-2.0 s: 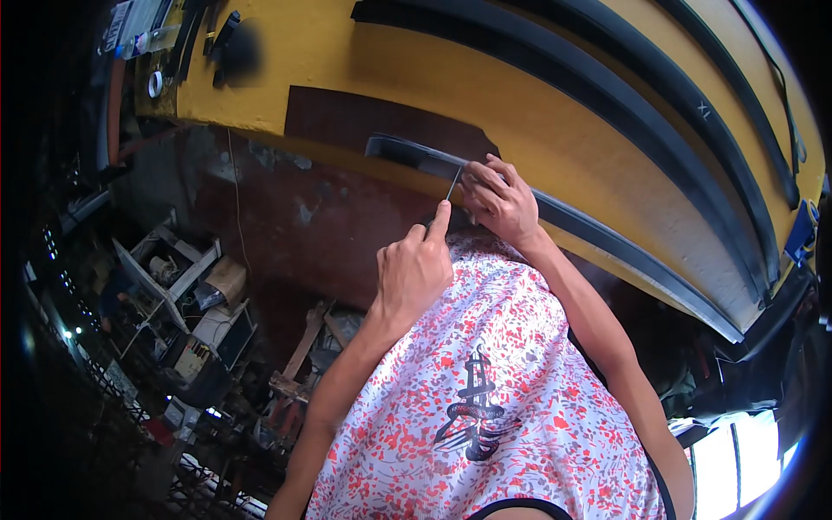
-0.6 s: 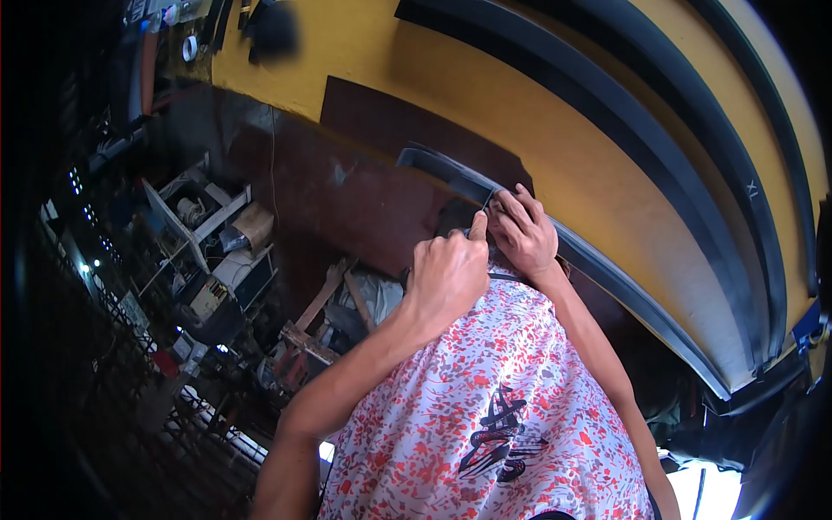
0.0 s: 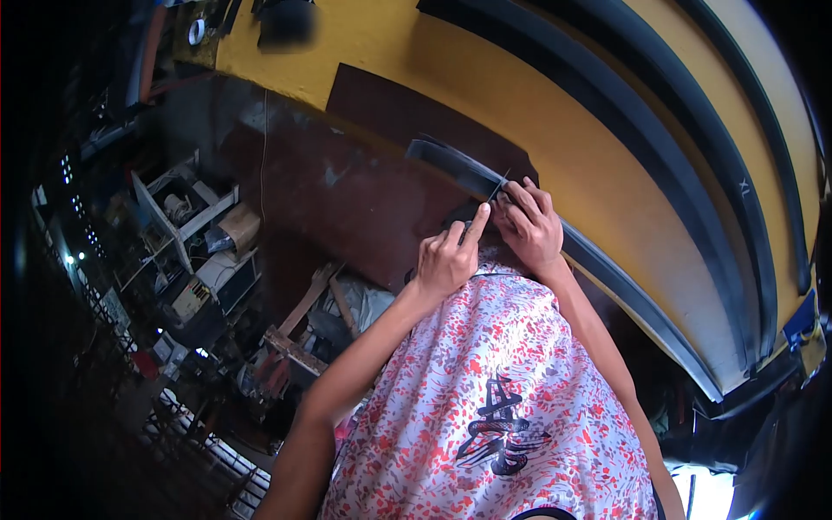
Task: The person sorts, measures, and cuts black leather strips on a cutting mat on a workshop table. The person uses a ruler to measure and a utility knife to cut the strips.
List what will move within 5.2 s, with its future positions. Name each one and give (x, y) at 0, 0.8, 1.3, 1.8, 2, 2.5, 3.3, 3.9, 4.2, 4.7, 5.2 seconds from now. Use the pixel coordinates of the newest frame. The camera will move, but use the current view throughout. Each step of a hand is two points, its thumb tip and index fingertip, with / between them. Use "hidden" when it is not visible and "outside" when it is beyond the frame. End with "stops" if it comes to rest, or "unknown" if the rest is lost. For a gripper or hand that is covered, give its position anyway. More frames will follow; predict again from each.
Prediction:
knife with red wrapped handle: (495, 192) (484, 208) (490, 198) (493, 190) (493, 190) (484, 205) (487, 204) (495, 188) (495, 187) (488, 199) (487, 200)
left hand: (471, 238)/(488, 201) (460, 257)/(474, 220) (468, 254)/(481, 208) (471, 237)/(485, 200) (472, 234)/(484, 198) (460, 255)/(468, 213) (459, 257)/(471, 212) (474, 242)/(474, 193) (477, 237)/(481, 196) (467, 251)/(474, 207) (461, 256)/(470, 211)

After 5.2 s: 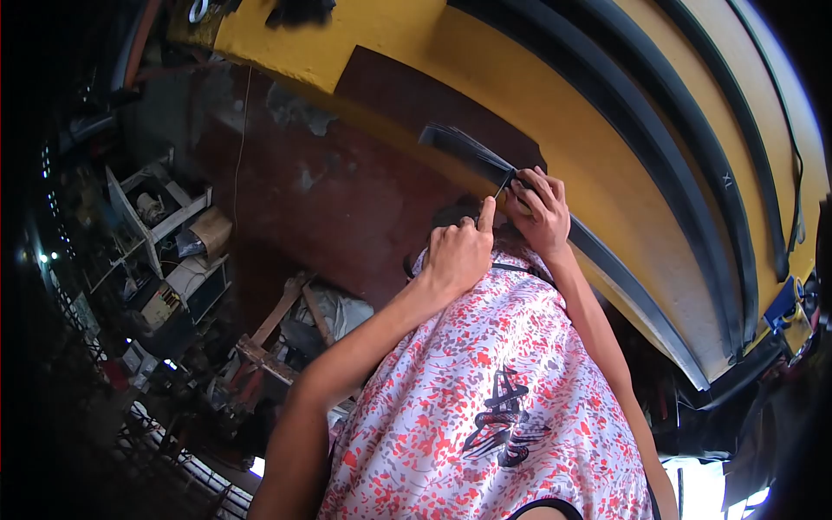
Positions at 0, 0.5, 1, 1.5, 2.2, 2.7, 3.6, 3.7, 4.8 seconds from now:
knife with red wrapped handle: (501, 187) (497, 186) (509, 174) (516, 164) (495, 195) (496, 189) (501, 180) stops
left hand: (474, 243)/(484, 198) (478, 239)/(482, 191) (487, 227)/(492, 183) (502, 209)/(505, 169) (470, 248)/(480, 204) (474, 240)/(480, 196) (480, 228)/(482, 186) stops

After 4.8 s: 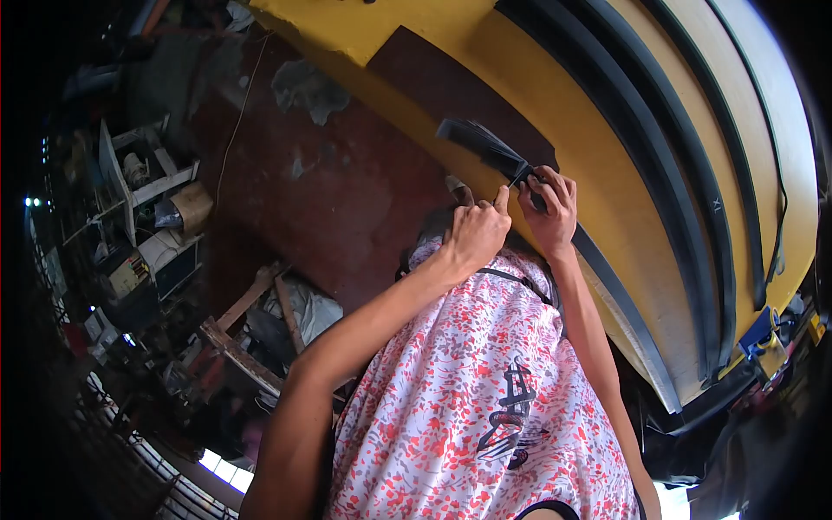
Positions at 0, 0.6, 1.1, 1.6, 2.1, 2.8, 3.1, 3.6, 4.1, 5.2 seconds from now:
knife with red wrapped handle: (515, 178) (485, 159) (562, 98) stops
bundle of black leather strips with grey edges: (593, 257) (595, 258) (595, 265) (597, 265) (596, 271) (630, 312) (633, 317) (627, 304) (616, 303) (601, 286)
bunch of short leather offcuts: hidden (466, 144) (474, 146) (465, 141) (412, 14) outside stops
left hand: (495, 220)/(498, 183) (462, 196)/(473, 160) (504, 172)/(537, 145) (496, 164)/(527, 149) (409, 29)/outside outside (566, 120)/(568, 119) (593, 204)/(586, 202) (520, 77)/(515, 79) (610, 275)/(618, 256)
right hand: (526, 188)/(531, 179) (526, 186)/(531, 178) (524, 185)/(529, 178) (525, 186)/(532, 181) (523, 184)/(529, 178) (569, 224)/(576, 214) (573, 237)/(587, 217) (595, 257)/(631, 240) (688, 403)/(694, 395) (647, 339)/(657, 328)

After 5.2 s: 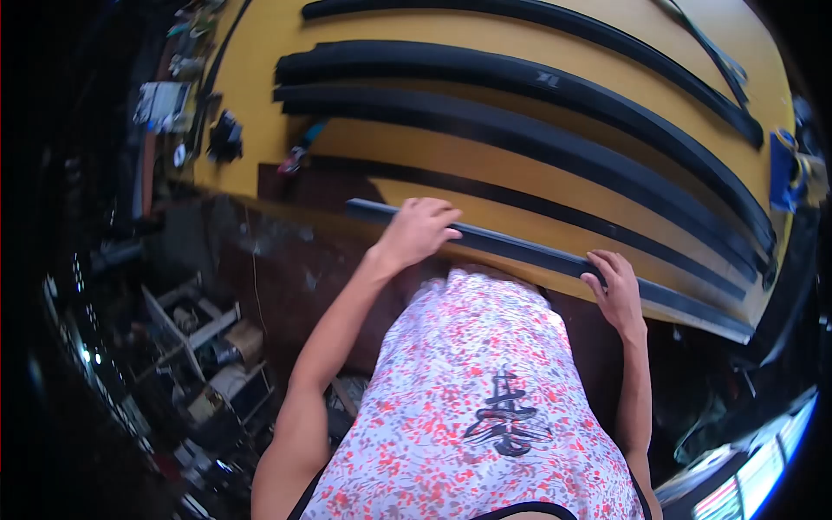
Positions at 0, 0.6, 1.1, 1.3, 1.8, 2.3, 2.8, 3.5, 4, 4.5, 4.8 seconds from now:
bundle of black leather strips with grey edges: (526, 252) (527, 245) (531, 247) (544, 252) (575, 274) (582, 270) (576, 260) (569, 144) (517, 51) (499, 44) (513, 46)
left hand: (456, 237)/(457, 214) (451, 242)/(447, 220) (444, 244)/(445, 222) (433, 239)/(434, 218) (429, 242)/(433, 220) (410, 235)/(414, 212) (392, 217)/(396, 194) (309, 99)/(307, 71) (363, 33)/(364, 13) (360, 33)/(355, 11) (354, 26)/(353, 6)
right hand: (587, 277)/(595, 257) (561, 277)/(569, 255) (576, 283)/(596, 265) (620, 288)/(634, 275) (694, 319)/(703, 300) (688, 317)/(702, 300) (703, 320)/(714, 301) (775, 237)/(785, 214) (719, 135)/(720, 113) (713, 133)/(717, 113) (714, 130)/(717, 106)

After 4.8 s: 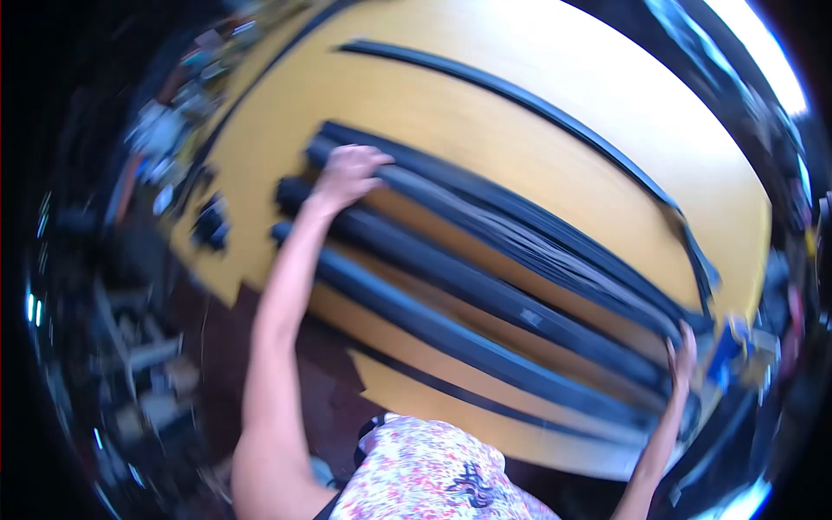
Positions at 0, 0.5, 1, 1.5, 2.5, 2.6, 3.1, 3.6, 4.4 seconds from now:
bundle of black leather strips with grey edges: (520, 238) (555, 266) (520, 248) (512, 237) (523, 225) (519, 221) (515, 221) (521, 230) (561, 246)
left hand: (379, 185)/(386, 161) (361, 175)/(383, 147) (370, 179)/(388, 145) (373, 190)/(394, 148) (482, 240)/(507, 199) (447, 219)/(468, 179) (417, 200)/(435, 159) (339, 164)/(363, 125) (482, 221)/(509, 198)
right hand: (669, 341)/(680, 322) (683, 350)/(702, 336) (618, 323)/(647, 286) (609, 300)/(622, 267) (567, 270)/(591, 228) unknown

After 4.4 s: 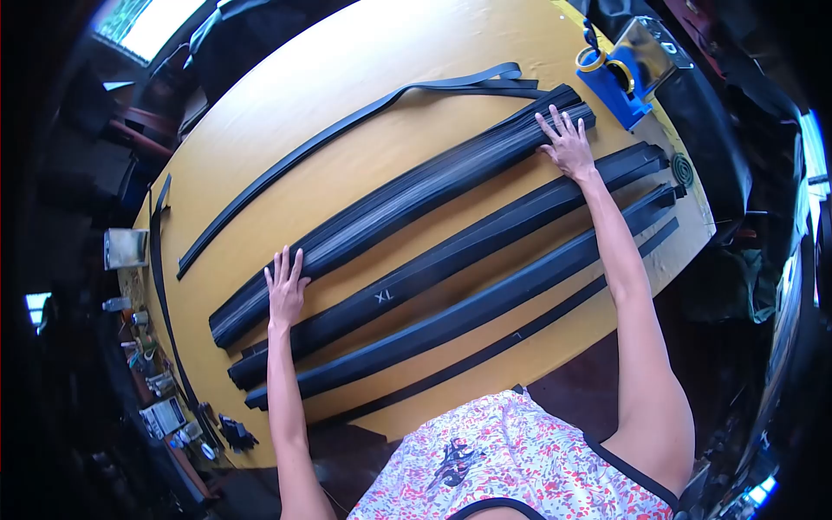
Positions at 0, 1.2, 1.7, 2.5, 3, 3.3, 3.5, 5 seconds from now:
knife with red wrapped handle: (292, 432) (292, 432) (293, 420) (249, 434) stops
bundle of black leather strips with grey edges: (397, 212) (347, 213) stops
bundle of black leather strips: (455, 328) (455, 328) (455, 328) (455, 328) (421, 289) (398, 310) (395, 327) hidden
left hand: (307, 279)/(299, 252) (319, 399)/(318, 392) (273, 411)/(269, 410) (257, 407)/(253, 404) (266, 396)/(268, 399) (269, 419)/(264, 411) (277, 433)/(267, 426) unknown
right hand: (540, 149)/(537, 114) (502, 322)/(501, 320) (460, 353)/(461, 349) (407, 382)/(401, 372) (401, 380)/(394, 369) (363, 400)/(353, 392) (317, 421)/(296, 407) unknown

